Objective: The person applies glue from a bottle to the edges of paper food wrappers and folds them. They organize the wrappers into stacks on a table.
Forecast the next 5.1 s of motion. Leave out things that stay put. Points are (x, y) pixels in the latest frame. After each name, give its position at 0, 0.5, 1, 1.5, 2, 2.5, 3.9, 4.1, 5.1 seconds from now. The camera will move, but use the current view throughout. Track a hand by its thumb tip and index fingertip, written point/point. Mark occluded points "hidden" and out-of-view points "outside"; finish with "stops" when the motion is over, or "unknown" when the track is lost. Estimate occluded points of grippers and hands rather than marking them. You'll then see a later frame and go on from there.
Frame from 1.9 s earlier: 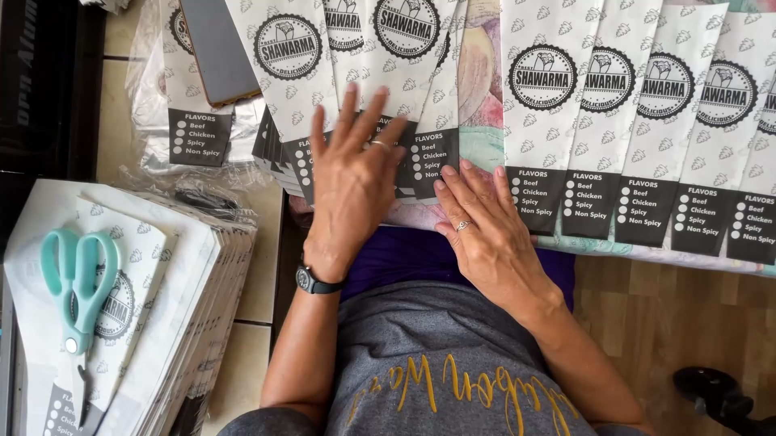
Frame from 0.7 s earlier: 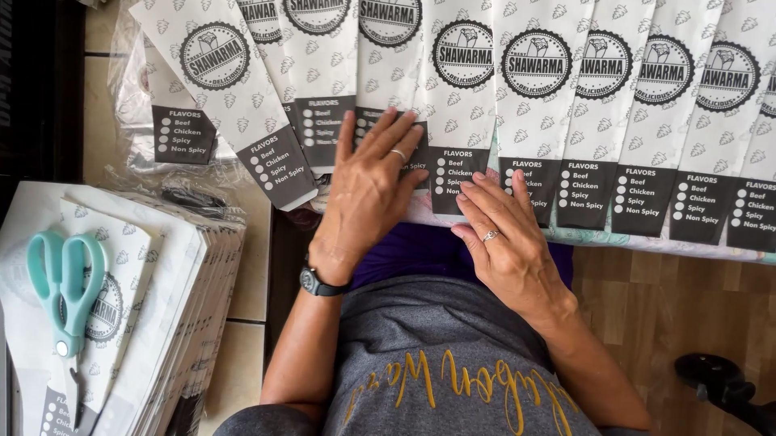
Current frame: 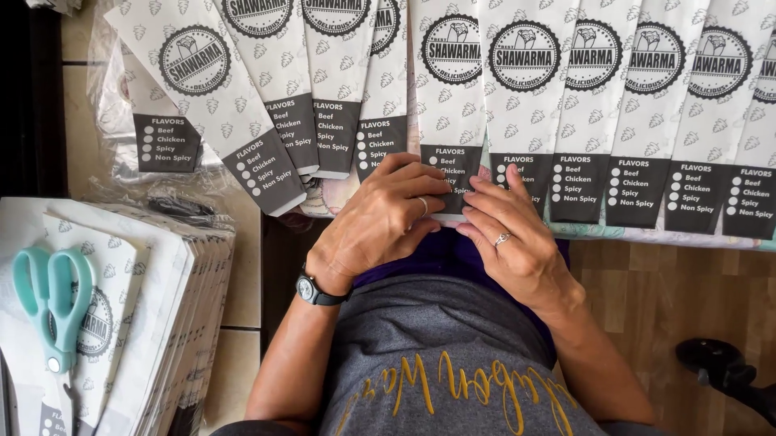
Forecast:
shawarma paper wrapper: (386, 80) (386, 80) (386, 80) (386, 80) (386, 80) (387, 77) (407, 97) stops
shawarma paper wrapper: (215, 97) (215, 97) (215, 97) (215, 97) (215, 97) (215, 97) (215, 97) (215, 97) (225, 79)
left hand: (443, 220)/(445, 202) (437, 201)/(429, 217) (430, 208)/(447, 197) (433, 209)/(456, 188) (450, 209)/(475, 188) (380, 157)/(393, 132) (394, 212)/(395, 202) (396, 205)/(392, 197) (327, 125)/(285, 83)
right hand: (456, 224)/(464, 212) (461, 206)/(466, 216) (471, 204)/(466, 199) (524, 206)/(511, 188) (509, 210)/(519, 190) (474, 211)/(476, 192) (410, 212)/(416, 208) (410, 205)/(417, 206) (416, 207)/(413, 204)

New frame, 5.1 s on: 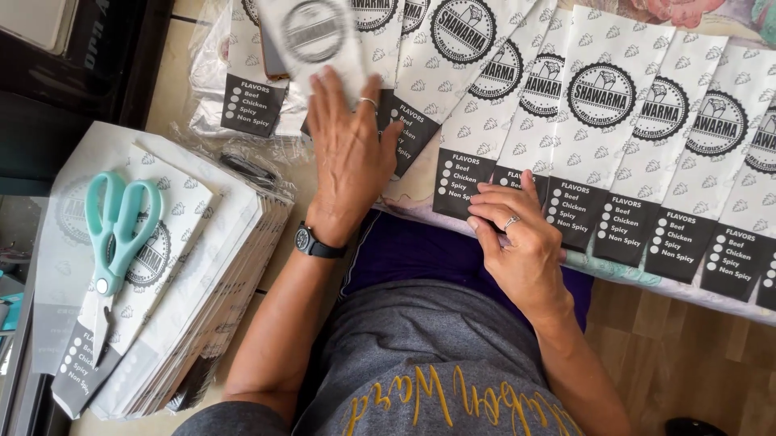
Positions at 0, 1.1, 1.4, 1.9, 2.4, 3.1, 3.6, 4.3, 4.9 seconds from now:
shawarma paper wrapper: (445, 67) (419, 44) (423, 47) (430, 84) (424, 86) (423, 90) (425, 93) (438, 82) (436, 88)
shawarma paper wrapper: (325, 61) (352, 50) (350, 64) stops
left hand: (399, 123)/(372, 76) (388, 85)/(384, 105) (408, 88)/(402, 99) (416, 178)/(432, 162) (397, 199)/(395, 183) (393, 192)/(392, 185) (399, 189)/(391, 182) (386, 181)/(400, 186) (438, 164)/(444, 174)
right hand: (470, 214)/(470, 210) (474, 212)/(472, 210) (473, 213)/(469, 206) (469, 216)/(464, 203) (408, 207)/(412, 191) (407, 198)/(415, 199) (411, 192)/(416, 188) (436, 191)/(425, 193) outside

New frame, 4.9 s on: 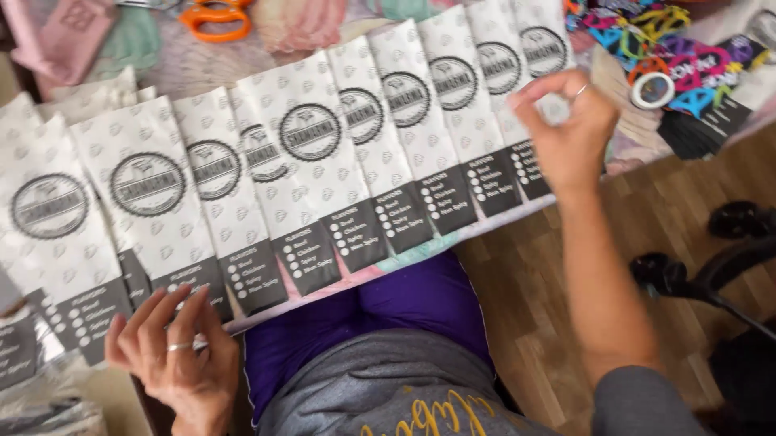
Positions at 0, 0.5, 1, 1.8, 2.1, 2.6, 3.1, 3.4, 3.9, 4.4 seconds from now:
white glue bottle with red nozzle: hidden outside (738, 75) (691, 166) (656, 176) (690, 172) (688, 167) (681, 172) (722, 121) (674, 125)
left hand: (197, 288)/(203, 296) (241, 226)/(232, 220) (563, 170)/(568, 157) (572, 198)/(579, 162) (572, 198)/(580, 162) (580, 173)/(580, 163) (559, 162)/(581, 161) (560, 158)/(580, 161) (584, 165)/(586, 155) (609, 152)/(605, 124)
right hand: (510, 93)/(522, 102) outside (698, 91)/(735, 79) (670, 177)/(711, 163) (642, 186)/(676, 170) (676, 182)/(709, 174) (670, 178)/(703, 170) (666, 182)/(698, 177) (732, 136)/(734, 109) (704, 125)/(688, 108)

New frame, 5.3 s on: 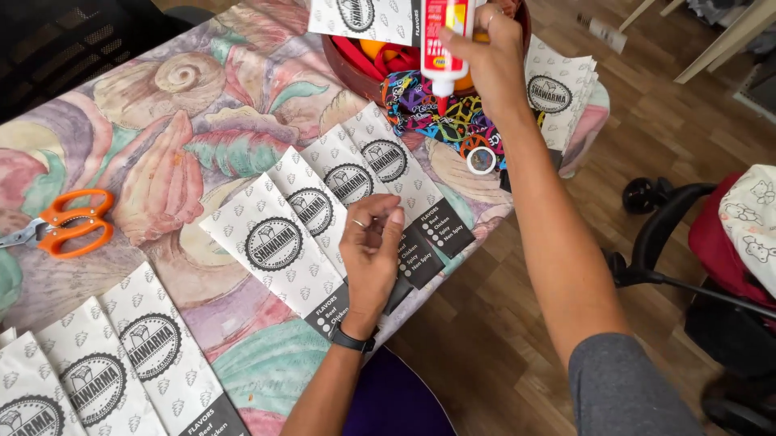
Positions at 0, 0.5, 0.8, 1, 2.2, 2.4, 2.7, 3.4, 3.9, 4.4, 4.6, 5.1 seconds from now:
white glue bottle with red nozzle: (446, 36) (351, 292) (422, 309) (480, 259) (496, 245) (485, 246) (468, 258) (483, 256) (507, 239) (508, 233) (500, 233) (481, 240)
shawarma paper wrapper: (373, 17) (291, 193) (170, 296) (172, 332) (206, 337) (210, 339) (214, 335) (212, 324) (233, 311) stops
left hand: (397, 212)/(397, 201) (331, 196)/(307, 172) (230, 301)/(207, 288) (238, 339)/(221, 326) (272, 362)/(251, 328) (284, 379)/(260, 319) (306, 392)/(259, 322) (315, 361)/(273, 306) (395, 285)/(392, 275) (399, 289)/(408, 266) (390, 284)/(411, 270) (391, 287)/(413, 268)
right hand: (437, 34)/(445, 26) (362, 305)/(363, 273) (429, 333)/(409, 291) (491, 271)/(484, 232) (510, 240)/(512, 222) (493, 245)/(505, 221) (466, 266)/(474, 246) (481, 265)/(485, 239) (507, 249)/(522, 224) (505, 244)/(520, 223) (496, 245)/(513, 225) (476, 250)/(494, 234)

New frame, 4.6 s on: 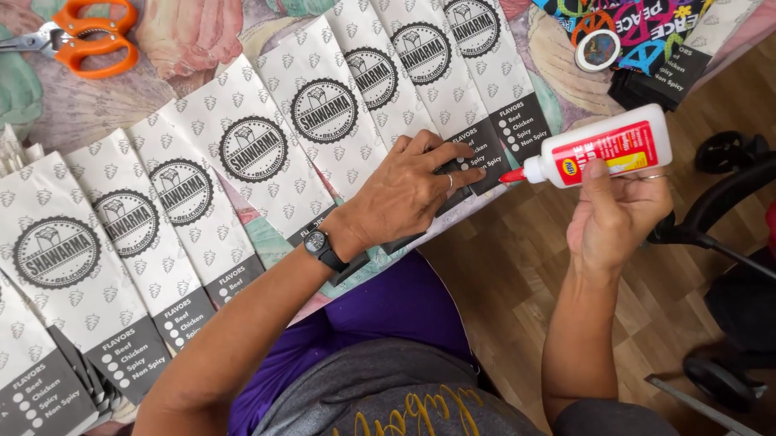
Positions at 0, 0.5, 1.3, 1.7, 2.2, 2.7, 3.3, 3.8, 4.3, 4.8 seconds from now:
white glue bottle with red nozzle: (600, 148) (575, 151) (595, 159) (625, 164) (619, 169) (581, 171) (616, 167) (516, 195) (579, 181) (515, 196)
left hand: (453, 182)/(481, 170) (452, 186)/(483, 169) (456, 189)/(484, 172) (444, 182)/(494, 178) (431, 183)/(496, 191) (455, 179)/(463, 172) (453, 211)/(448, 186) (459, 228)/(449, 187) (452, 215)/(445, 185) (421, 185)/(444, 182)
right hand: (591, 161)/(620, 141) (566, 163)/(593, 147) (577, 172)/(618, 155) (608, 173)/(656, 154) (605, 180)/(643, 166) (569, 183)/(609, 159) (601, 175)/(636, 161) (506, 209)/(539, 179) (567, 194)/(604, 171) (508, 208)/(538, 182)

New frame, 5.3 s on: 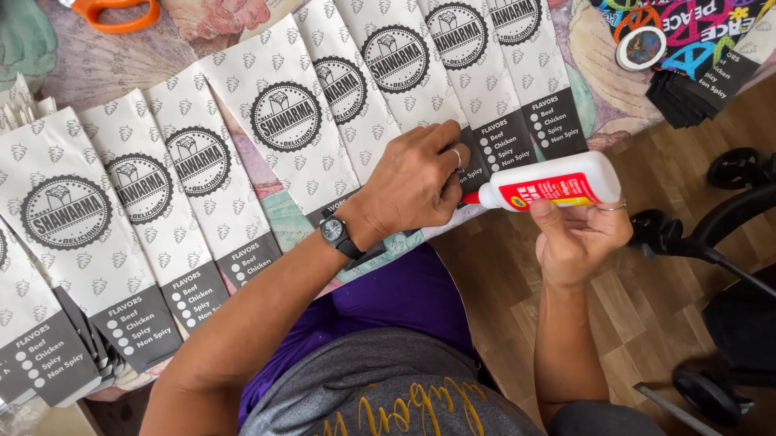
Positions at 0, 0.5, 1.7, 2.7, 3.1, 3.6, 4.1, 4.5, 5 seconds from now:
white glue bottle with red nozzle: (549, 185) (565, 180) (479, 196) (534, 192) (481, 212) (486, 210) (494, 200) (445, 225) (476, 220)
left hand: (447, 174)/(453, 170) (430, 138)/(441, 137) (345, 61)/(399, 109) (417, 230)/(400, 208) (385, 215)/(399, 211) (377, 216)/(402, 208) (334, 248)/(330, 240) (358, 277)/(341, 239) (355, 263)/(340, 240)
right hand: (543, 197)/(586, 162) (564, 197)/(582, 156) (472, 214)/(498, 173) (519, 205)/(560, 167) (475, 232)/(508, 199) (479, 222)/(507, 195) (489, 219)/(520, 178) (436, 242)/(460, 206) (467, 237)/(494, 207)

